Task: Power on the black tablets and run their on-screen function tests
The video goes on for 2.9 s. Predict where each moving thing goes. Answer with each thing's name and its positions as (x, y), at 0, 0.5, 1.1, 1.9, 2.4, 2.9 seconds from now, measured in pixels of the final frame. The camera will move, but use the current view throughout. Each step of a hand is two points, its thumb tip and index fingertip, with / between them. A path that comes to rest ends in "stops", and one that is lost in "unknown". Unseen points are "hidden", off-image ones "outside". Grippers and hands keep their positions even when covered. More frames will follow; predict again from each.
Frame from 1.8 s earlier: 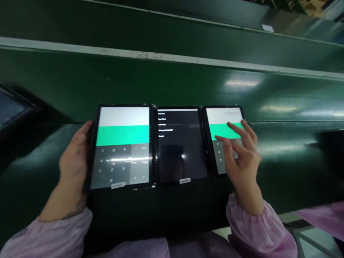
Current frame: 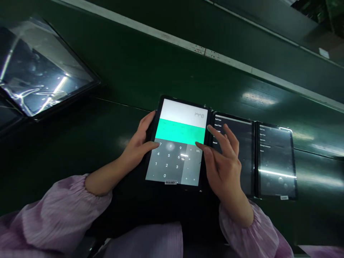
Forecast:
left hand: (156, 139)/(155, 110) (156, 138)/(155, 111) (157, 137)/(155, 112) (165, 119)/(164, 105) (174, 115)/(165, 97) (163, 106)/(162, 95)
right hand: (205, 148)/(193, 145) (202, 141)/(193, 140) (204, 142)/(193, 136) (285, 151)/(268, 143) unknown

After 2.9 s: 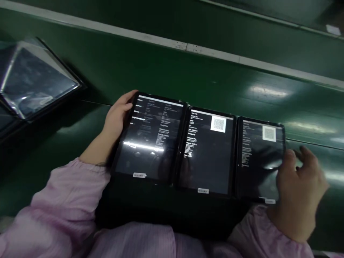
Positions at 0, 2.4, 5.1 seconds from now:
black tablet with barcode sticker: (150, 139) (150, 139) (258, 155)
black tablet with barcode sticker: (207, 151) (207, 151) (321, 169)
black tablet with barcode sticker: (261, 160) (261, 160) outside
right hand: (285, 149)/(287, 142) (234, 141)/(226, 130) (163, 245)/(170, 246)

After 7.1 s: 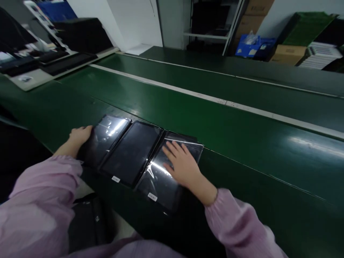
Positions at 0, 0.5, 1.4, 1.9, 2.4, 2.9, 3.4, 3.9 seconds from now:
black tablet with protective film: (170, 171) (210, 184) (265, 217) (250, 204) (248, 205) (244, 199) stops
black tablet with protective film: (132, 153) (162, 167) (204, 179) (194, 171) (192, 168) stops
black tablet with protective film: (104, 140) (122, 155) (165, 158) (156, 152) (156, 146) stops
left hand: (103, 115)/(96, 123) (126, 137)/(118, 142) (192, 139)/(193, 131) (185, 135)/(186, 131) (221, 153)/(220, 145) (221, 151)/(220, 147) (163, 128)/(161, 115) (139, 134)/(143, 129)
right hand: (162, 162)/(162, 148) (200, 147)/(200, 140) (284, 200)/(291, 194) (272, 191)/(276, 185) (277, 193)/(276, 186) (276, 198)/(288, 182) (280, 202)/(288, 186) (277, 196)/(285, 185)

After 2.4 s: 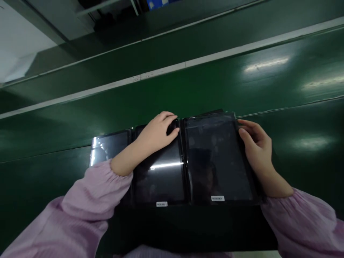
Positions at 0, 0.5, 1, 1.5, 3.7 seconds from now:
left hand: (174, 126)/(173, 117) (176, 123)/(177, 119) (90, 145)/(81, 131) (75, 169)/(86, 156) (96, 170)/(64, 151)
right hand: (237, 128)/(235, 122) (236, 135)/(241, 112) (239, 137)/(243, 115) (234, 134)/(240, 116) (147, 212)/(145, 206)

